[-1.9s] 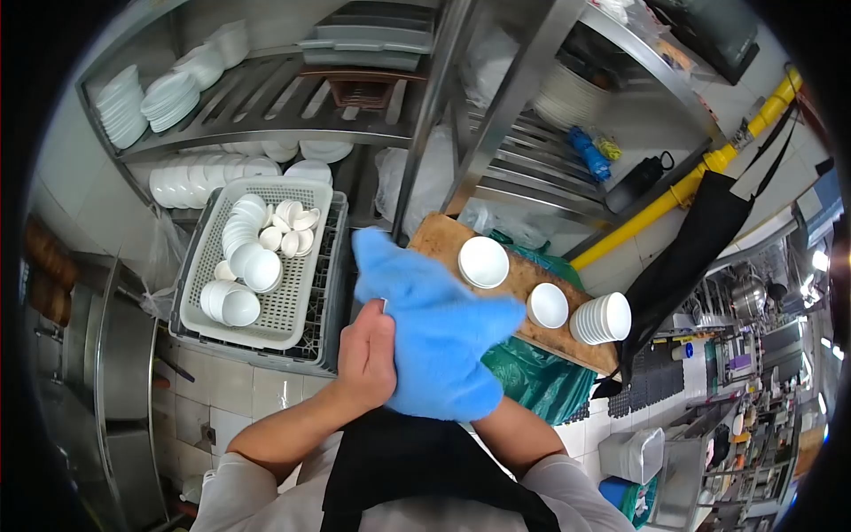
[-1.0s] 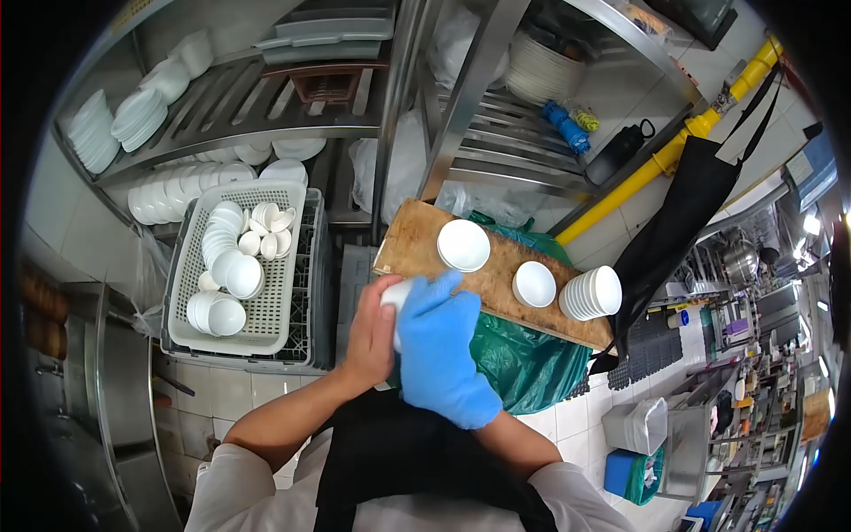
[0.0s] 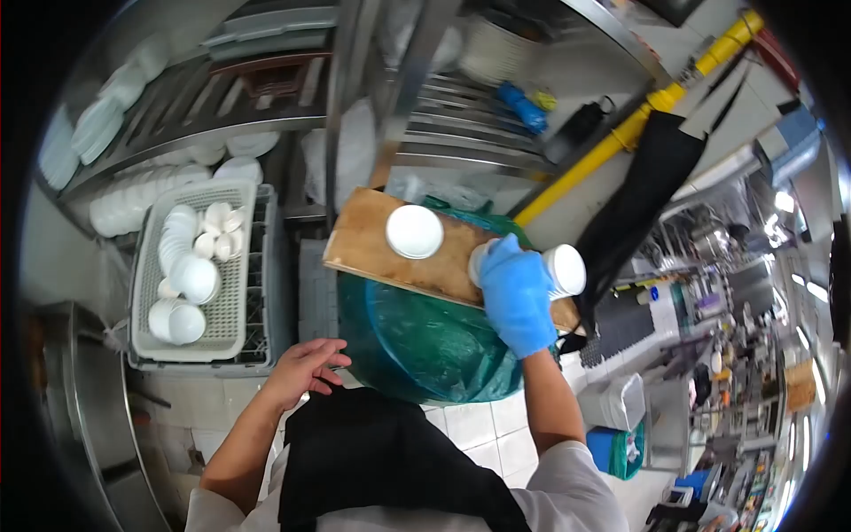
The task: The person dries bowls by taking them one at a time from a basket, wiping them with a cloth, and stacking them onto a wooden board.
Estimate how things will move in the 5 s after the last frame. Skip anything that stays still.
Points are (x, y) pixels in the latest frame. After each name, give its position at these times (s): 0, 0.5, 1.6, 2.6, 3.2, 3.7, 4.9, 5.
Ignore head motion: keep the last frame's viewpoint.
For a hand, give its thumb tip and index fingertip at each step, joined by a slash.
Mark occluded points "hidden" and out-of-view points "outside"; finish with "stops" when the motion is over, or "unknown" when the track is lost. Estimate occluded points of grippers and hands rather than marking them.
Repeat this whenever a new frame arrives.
blue cloth: (517, 295) (531, 297) (341, 330) (380, 326) (362, 348) (478, 340) (471, 363) (460, 374)
small white bowl: (186, 323) (186, 323) (240, 301) (316, 304) (314, 312) (455, 275) (495, 263) (495, 263)
left hand: (331, 344)/(344, 347) (220, 313)/(221, 312) (204, 299)/(218, 280) (291, 304)/(285, 262) (289, 266)/(330, 280) (321, 328)/(349, 345) (218, 307)/(217, 302) (221, 310)/(220, 305)
right hand: (506, 271)/(509, 262) (525, 246)/(517, 257) (319, 337)/(308, 308) (349, 336)/(345, 278) (341, 332)/(340, 304) (451, 322)/(468, 284) (484, 309)/(486, 304) (459, 326)/(467, 316)

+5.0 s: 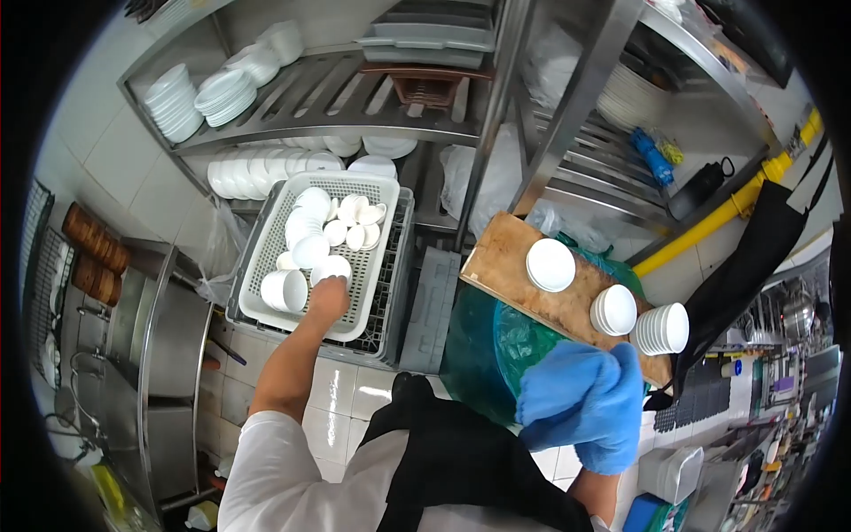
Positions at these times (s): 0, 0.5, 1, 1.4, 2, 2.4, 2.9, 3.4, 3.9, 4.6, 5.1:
blue cloth: (585, 402) (551, 371) (505, 346) (536, 340) (529, 362) (536, 369) (646, 353) (651, 352) (547, 388) (487, 341) (523, 353)
small white bowl: (331, 273) (334, 271) (455, 305) (489, 347) (479, 327) (474, 331) (628, 304) (621, 307) stops
small white bowl: hidden hidden (332, 280) (332, 280) (332, 280) (332, 280) (332, 280) (332, 280) (330, 276) (427, 305) (472, 338)
left hand: (341, 295)/(340, 290) (314, 263)/(325, 255) (433, 311)/(451, 301) (492, 350)/(493, 341) (495, 350)/(493, 301) (465, 282)/(508, 312) (465, 337)/(476, 342) (381, 294)/(378, 293) (344, 289)/(338, 291) (400, 297)/(423, 291) (441, 325)/(465, 334)
right hand: (597, 360)/(601, 352) (510, 379)/(511, 345) (474, 334)/(481, 313) (480, 364)/(480, 305) (493, 352)/(504, 315) (517, 355)/(525, 315) (641, 313)/(647, 306) (641, 311)/(651, 292) (516, 381)/(516, 341) (473, 341)/(473, 296) (461, 361)/(484, 289)

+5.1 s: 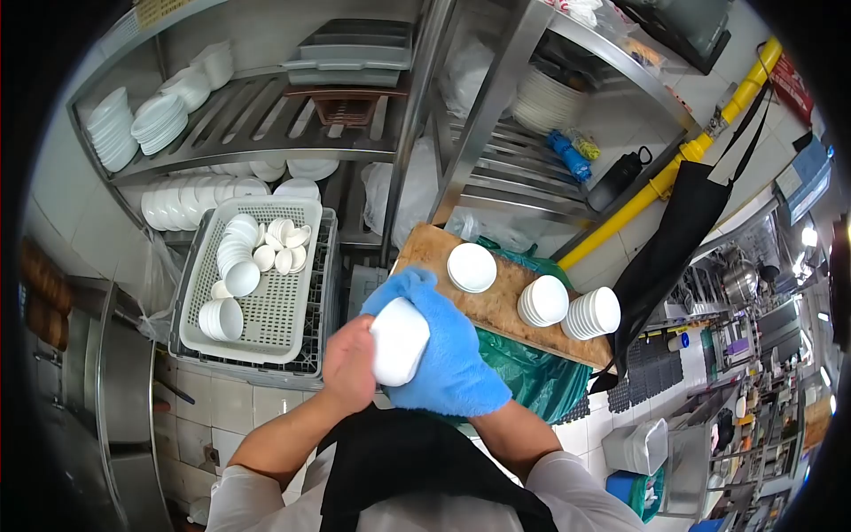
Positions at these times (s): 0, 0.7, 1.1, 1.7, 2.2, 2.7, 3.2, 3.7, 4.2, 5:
blue cloth: (448, 348) (454, 377) (554, 378) (582, 324) (593, 327) (481, 357) (345, 321) (318, 318) (361, 301) (408, 356)
small white bowl: (398, 342) (408, 332) (496, 341) (545, 296) stops
small white bowl: (227, 319) (227, 319) (227, 319) (227, 319) (227, 319) (225, 317) (271, 308) (254, 295) (326, 306) (372, 313)
left hand: (363, 329)/(389, 337) (390, 304)/(414, 302) (429, 342)/(441, 358) (405, 376)/(407, 371) (326, 334)/(322, 332) (214, 311)/(225, 308) (266, 306)/(269, 309) (229, 284)/(245, 281) (330, 317)/(329, 323) (352, 279)/(382, 286)
right hand: (391, 364)/(402, 293) (431, 350)/(433, 316) (529, 358)/(541, 323) (566, 298)/(576, 278) (616, 283)/(607, 269) (536, 310)/(511, 295) (333, 282)/(356, 267) (298, 307)/(304, 264) (323, 323)/(329, 256) (386, 337)/(388, 297)

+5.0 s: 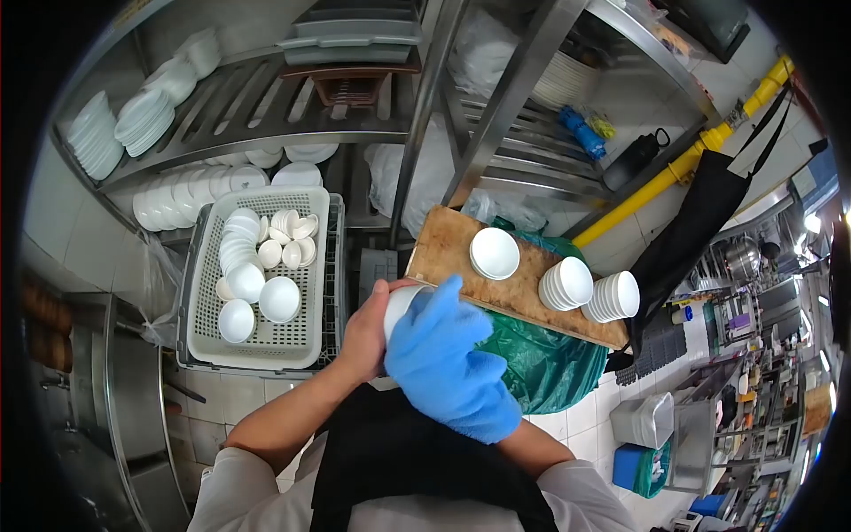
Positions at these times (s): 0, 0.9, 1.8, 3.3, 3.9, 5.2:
blue cloth: (449, 362) (598, 314) (466, 381) (440, 332) (449, 354) (648, 314)
small white bowl: (406, 317) (577, 280) (572, 279) (572, 279) (572, 279) hidden
small white bowl: (279, 299) (279, 299) (278, 300) (381, 313) (390, 321) (578, 275)
left hand: (381, 281)/(410, 283) (373, 325)/(379, 318) (288, 325)/(285, 320) (349, 293)/(349, 272) (366, 283)/(409, 302) (289, 324)/(287, 317)
right hand: (423, 343)/(424, 301) (590, 281)/(593, 269) (476, 355)/(479, 308) (397, 330)/(404, 266) (418, 343)/(417, 310) (664, 263)/(663, 255)

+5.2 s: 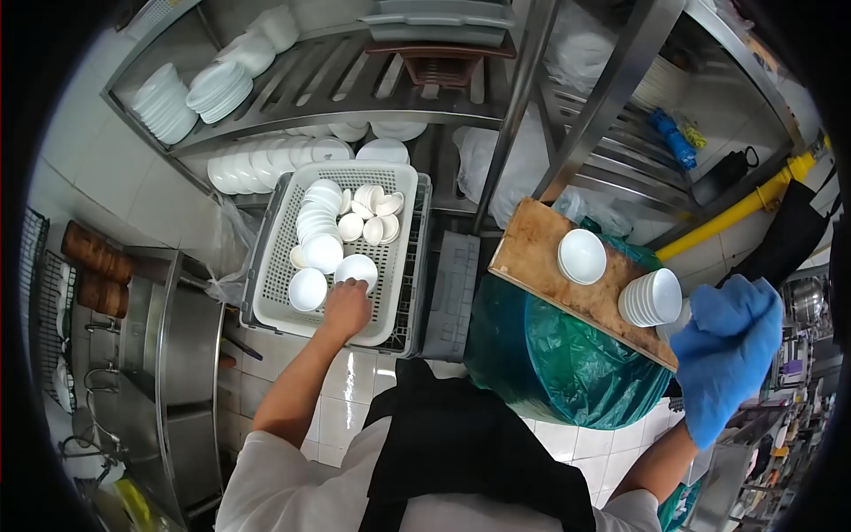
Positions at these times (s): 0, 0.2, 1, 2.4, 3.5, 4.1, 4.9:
blue cloth: (726, 352) (696, 364) (459, 323) (528, 365) (724, 350) (521, 357) (507, 329)
small white bowl: (355, 275) (355, 274) (398, 298) (474, 321) (666, 293) stops
small white bowl: (307, 289) (307, 289) (307, 289) (307, 289) (307, 289) (343, 277) (456, 319)
left hand: (363, 300)/(362, 292) (365, 300)/(362, 294) (380, 271)/(419, 270) (458, 276)/(503, 311) (348, 284)/(340, 282) (323, 268)/(337, 265) (445, 309)/(455, 314)
right hand: (751, 302)/(750, 293) (674, 323)/(701, 298) (432, 323)/(428, 287) (513, 357)/(519, 323) (734, 320)/(747, 303) (475, 342)/(459, 323) (437, 330)/(447, 266)

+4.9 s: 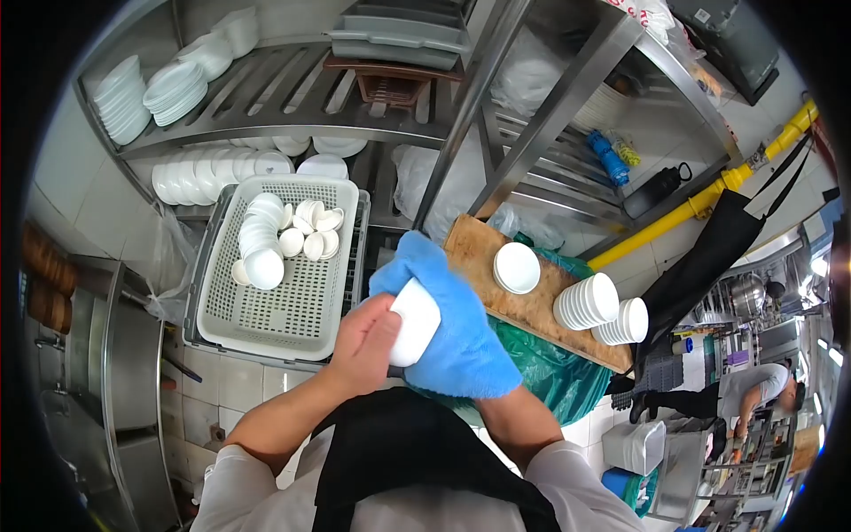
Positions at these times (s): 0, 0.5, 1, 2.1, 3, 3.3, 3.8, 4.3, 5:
blue cloth: (456, 332) (469, 347) (483, 363) (656, 343) (460, 363) (429, 330) (456, 317) (457, 315) (470, 325)
small white bowl: (411, 323) (414, 314) (426, 325) (604, 294) stops
shallow white bowl: (265, 269) (265, 269) (265, 269) (265, 269) (277, 279) (340, 290) (411, 303) (409, 266) (422, 286)
left hand: (397, 316)/(405, 321) (425, 334)/(417, 288) (406, 274)/(448, 307) (355, 323)/(354, 320) (261, 269)/(270, 267) (310, 268)/(340, 262) (391, 295)/(408, 299) (393, 270)/(415, 274) (430, 313)/(422, 260)
right hand: (389, 338)/(397, 276) (430, 330)/(436, 286) (459, 343)/(460, 343) (677, 284)/(662, 292) (413, 364)/(416, 343) (387, 322)/(405, 291) (392, 318)/(401, 272) (398, 314)/(431, 264) (435, 307)/(440, 271)

